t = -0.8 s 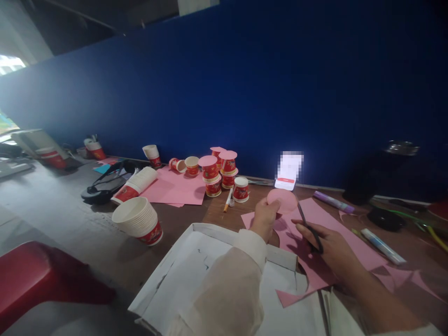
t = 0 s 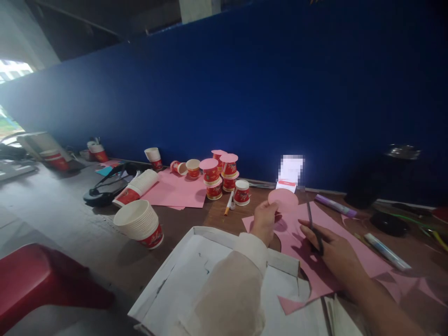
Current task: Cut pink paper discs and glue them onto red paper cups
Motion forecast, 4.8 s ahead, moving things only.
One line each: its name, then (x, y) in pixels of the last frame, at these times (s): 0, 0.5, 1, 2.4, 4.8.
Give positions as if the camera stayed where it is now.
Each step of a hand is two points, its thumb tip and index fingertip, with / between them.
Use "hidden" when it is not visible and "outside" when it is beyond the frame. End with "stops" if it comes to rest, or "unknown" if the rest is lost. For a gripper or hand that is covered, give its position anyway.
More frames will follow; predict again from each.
black-handled scissors: (314, 230) (308, 233) (304, 234) (306, 234) (326, 235)
right hand: (301, 227)/(299, 224) (295, 231)/(290, 222) (290, 234)/(286, 229) (293, 232)/(290, 230) (328, 244)/(321, 236)

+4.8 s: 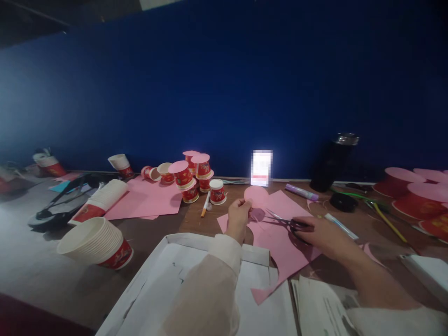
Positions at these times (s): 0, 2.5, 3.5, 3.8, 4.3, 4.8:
black-handled scissors: (288, 223) (277, 224) stops
pink paper disc: (256, 198) (270, 227) stops
white and blue glue pen: (342, 227) (316, 210) (280, 220) (277, 219) (273, 220) (273, 222)
left hand: (254, 197)/(249, 203) (271, 221)/(268, 227) (265, 220)/(268, 228) stops
right hand: (294, 229)/(290, 223) (314, 207)/(313, 205) (277, 220)/(278, 220) (275, 220)/(273, 218) (271, 222)/(269, 219) (272, 224)/(270, 223)

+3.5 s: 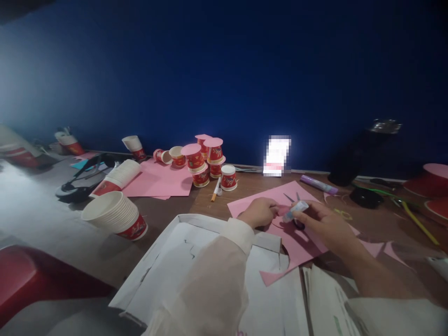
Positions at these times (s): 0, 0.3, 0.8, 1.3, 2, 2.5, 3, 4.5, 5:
pink paper disc: (280, 217) (280, 216) (279, 215) (279, 215) (280, 216) (277, 215) (278, 216) (281, 217) (282, 199)
white and blue glue pen: (296, 210) (292, 208) (288, 209) (288, 211) (297, 208) (282, 208) (284, 210) (352, 211) (360, 215)
left hand: (278, 209)/(280, 217) (277, 207)/(281, 215) (279, 206)/(280, 216) (276, 208)/(280, 218) (276, 208)/(279, 219) (274, 208)/(276, 219) (275, 209)/(277, 219) (275, 209)/(278, 217) (284, 196)/(292, 192)
right hand: (293, 210)/(292, 209) (290, 209)/(287, 207) (285, 211)/(282, 208) (286, 213)/(283, 213) (297, 204)/(295, 207) (281, 210)/(279, 210) (283, 212)/(285, 218) (349, 203)/(350, 208) (314, 194)/(307, 205)

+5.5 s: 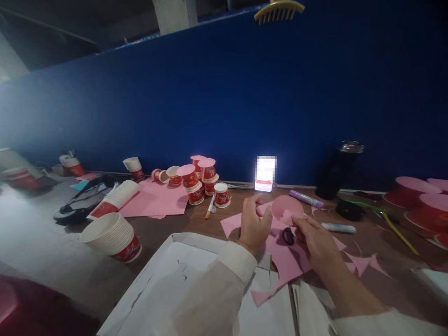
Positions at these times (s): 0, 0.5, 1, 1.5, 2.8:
left hand: (268, 208)/(262, 195) (274, 212)/(272, 218) (276, 214)/(274, 218) (280, 218)/(273, 217) (278, 216)/(270, 211)

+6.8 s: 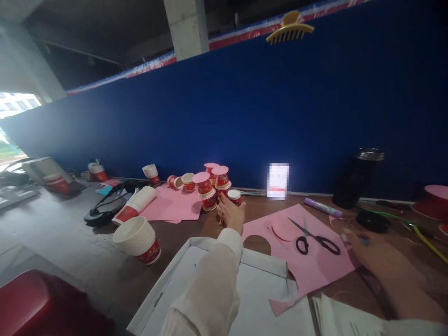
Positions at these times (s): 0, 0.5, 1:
white and blue glue pen: hidden (362, 226) (321, 219)

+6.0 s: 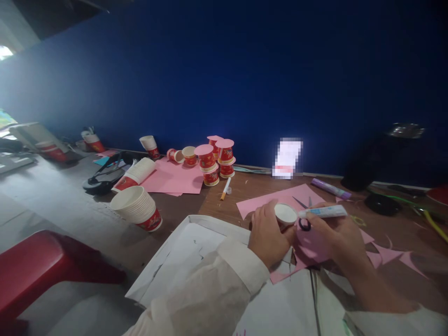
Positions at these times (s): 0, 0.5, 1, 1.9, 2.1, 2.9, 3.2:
white and blue glue pen: hidden (321, 210) (320, 211) (323, 211) (323, 214) (320, 226) (321, 224)

